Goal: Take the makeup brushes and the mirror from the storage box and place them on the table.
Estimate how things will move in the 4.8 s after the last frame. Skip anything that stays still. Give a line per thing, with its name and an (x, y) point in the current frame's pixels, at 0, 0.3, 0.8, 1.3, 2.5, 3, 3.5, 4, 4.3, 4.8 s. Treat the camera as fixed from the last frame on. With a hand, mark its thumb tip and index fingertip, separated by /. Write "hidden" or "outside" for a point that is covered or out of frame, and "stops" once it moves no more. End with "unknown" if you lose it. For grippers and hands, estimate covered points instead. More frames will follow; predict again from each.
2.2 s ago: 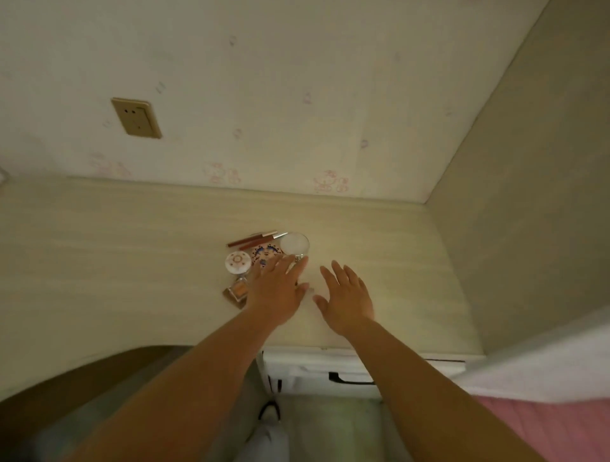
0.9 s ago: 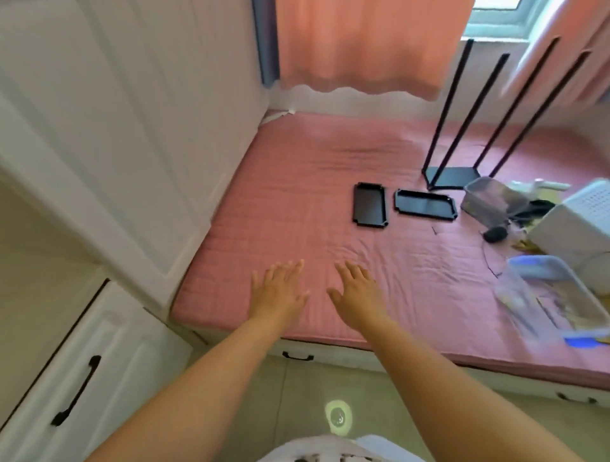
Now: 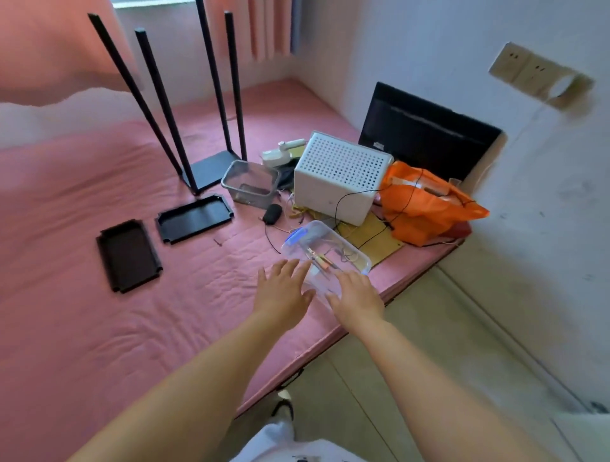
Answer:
bunch of grey-handled makeup brushes with yellow bristles: hidden (322, 280) (322, 280) (322, 280) (308, 275) (305, 269) (293, 245) (252, 332) outside outside
cream-pink ornate tube bunched with thin brushes: (320, 262) (320, 262) (320, 262) (320, 262) (309, 265) (314, 255) (310, 221) (257, 281) (197, 427) outside
left hand: (313, 285)/(307, 255) (329, 253)/(324, 229) (342, 233)/(330, 222) (334, 264)/(321, 263) (309, 282)/(306, 285) (312, 270)/(313, 276) (297, 244)/(298, 250) (252, 326)/(259, 335) outside outside
right hand: (325, 289)/(334, 267) (344, 254)/(348, 240) (358, 231)/(352, 225) (348, 263)/(341, 258) (318, 261)/(318, 262) (315, 263)/(318, 266) (310, 236)/(315, 236) (274, 283)/(267, 280) (226, 414)/(221, 404) outside

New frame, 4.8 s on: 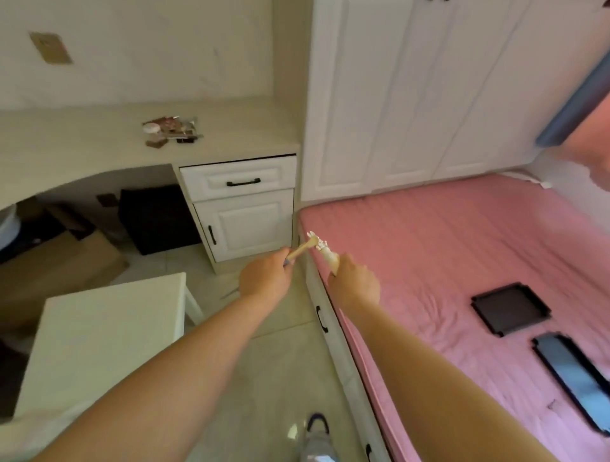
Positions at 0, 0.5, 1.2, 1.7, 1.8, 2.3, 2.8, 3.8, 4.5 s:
bunch of grey-handled makeup brushes with yellow bristles: (293, 256) (257, 168) (187, 123) (173, 120) (166, 120) (138, 113) (148, 112) (159, 116) (158, 117)
cream-pink ornate tube bunched with thin brushes: (328, 255) (292, 175) (223, 131) (202, 120) (196, 121) (166, 116) (170, 115) (171, 114) (176, 115)
left hand: (290, 256)/(289, 262) (257, 179)/(255, 185) (190, 135)/(189, 142) (177, 135)/(176, 142) (170, 132)/(168, 140) (142, 124)/(140, 127) (150, 122)/(151, 119) (162, 120)/(163, 118) (160, 122)/(160, 118)
right hand: (340, 270)/(341, 268) (299, 187)/(301, 188) (224, 140)/(233, 144) (199, 124)/(211, 130) (193, 126)/(204, 132) (167, 122)/(175, 123) (174, 120)/(179, 117) (174, 117)/(181, 108) (177, 117)/(184, 113)

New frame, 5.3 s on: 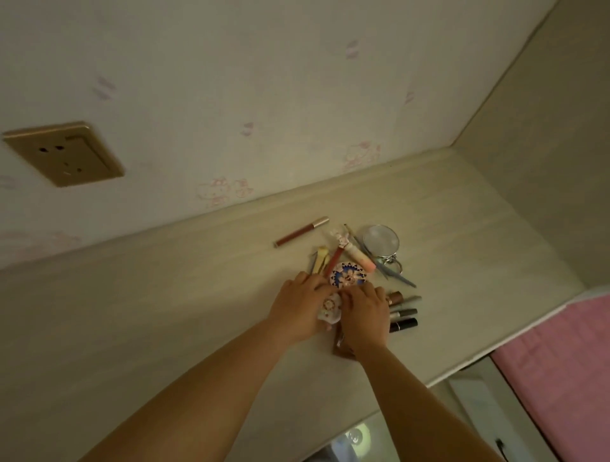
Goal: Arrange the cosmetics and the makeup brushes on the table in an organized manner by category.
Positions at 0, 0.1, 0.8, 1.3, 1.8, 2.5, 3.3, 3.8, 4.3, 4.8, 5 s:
small white round compact: (330, 308) (329, 307) (326, 305) (279, 354) (190, 388) (174, 393) (171, 363) (175, 323) (167, 319) (163, 317) (160, 308)
left hand: (335, 322)/(338, 282) (334, 322)/(340, 282) (340, 315)/(331, 278) (285, 347)/(272, 321) (179, 369)/(190, 354) (185, 400)/(164, 369) (194, 375)/(171, 341) (184, 330)/(164, 300) (183, 326)/(162, 295) (171, 324)/(151, 297) (165, 314)/(144, 288)
right hand: (349, 288)/(345, 291) (349, 290)/(345, 293) (343, 287)/(332, 278) (265, 364)/(275, 312) (184, 395)/(183, 347) (191, 373)/(173, 352) (183, 329)/(162, 334) (193, 293)/(166, 305) (180, 332)/(169, 309) (179, 321)/(172, 306) (176, 308)/(167, 294)

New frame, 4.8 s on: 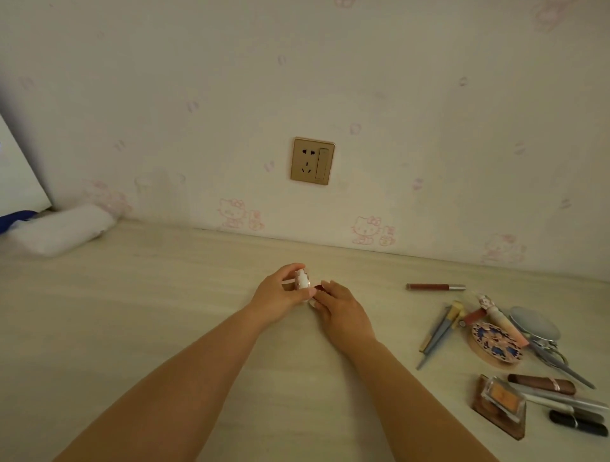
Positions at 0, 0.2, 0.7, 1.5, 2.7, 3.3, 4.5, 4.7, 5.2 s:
small white round compact: (308, 285) (306, 281) (306, 261) (313, 246) (321, 251) stops
pink compact with blue pattern: (496, 344) (496, 344) (496, 344) (496, 344) (496, 344) (499, 342) (432, 291) (371, 286) (326, 306)
left hand: (315, 290)/(307, 264) (311, 282)/(304, 258) (309, 262)/(304, 247) (311, 247)/(309, 232) (375, 313)/(376, 305) (502, 348)/(501, 322) (459, 317)/(428, 273) (394, 303)/(368, 272) (341, 307)/(326, 280)
right hand: (315, 298)/(309, 289) (313, 291)/(308, 280) (312, 268)/(309, 260) (317, 251)/(317, 244) (390, 321)/(384, 308) (537, 365)/(535, 350) (462, 301)/(447, 290) (391, 292)/(374, 297) (336, 293)/(310, 301)

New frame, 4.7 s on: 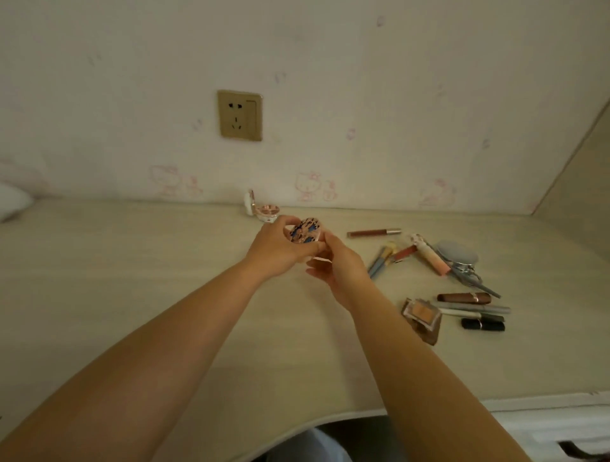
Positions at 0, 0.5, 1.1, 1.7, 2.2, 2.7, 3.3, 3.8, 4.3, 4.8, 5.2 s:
pink compact with blue pattern: (306, 232) (262, 256) (267, 261) (271, 253) (262, 255) (262, 258) (266, 265) (279, 249) (301, 224) (305, 213) (306, 210)
left hand: (324, 243)/(302, 219) (273, 252)/(260, 231) (280, 276)/(265, 237) (279, 267)/(256, 234) (263, 254)/(247, 235) (274, 267)/(257, 236) (264, 279)/(251, 240) (271, 255)/(268, 240) (295, 225)/(292, 224) (297, 213)/(296, 214) (298, 213)/(295, 211)
right hand: (323, 235)/(307, 241) (270, 241)/(246, 253) (274, 246)/(250, 256) (287, 236)/(255, 252) (289, 251)/(278, 242) (266, 279)/(269, 270) (276, 277)/(275, 262) (290, 258)/(286, 246) (311, 231)/(308, 223) (314, 219)/(310, 212) (314, 218)/(310, 210)

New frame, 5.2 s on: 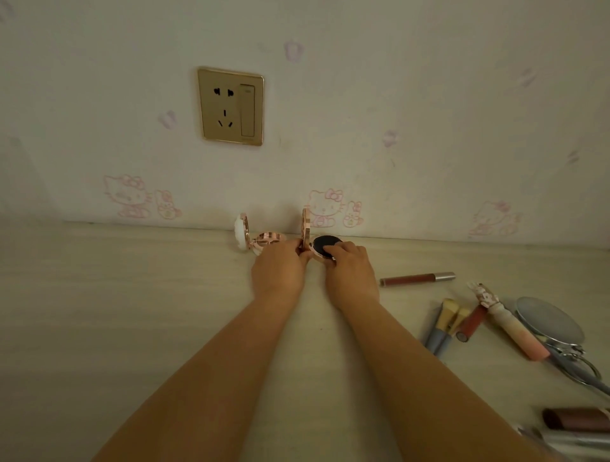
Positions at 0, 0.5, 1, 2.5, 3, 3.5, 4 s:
round silver mirror compact with key ring: (549, 322) (549, 322) (549, 322) (590, 293) (432, 282) (279, 333) (307, 348)
left hand: (310, 247)/(305, 243) (320, 284)/(313, 277) (522, 330)/(518, 315) outside/(579, 249) (468, 334)/(426, 235) (308, 385)/(268, 289) (299, 393)/(281, 305)
right hand: (332, 254)/(326, 241) (339, 298)/(333, 286) (561, 353)/(532, 336) outside (484, 282)/(451, 302) (314, 316)/(275, 354) (314, 345)/(289, 326)

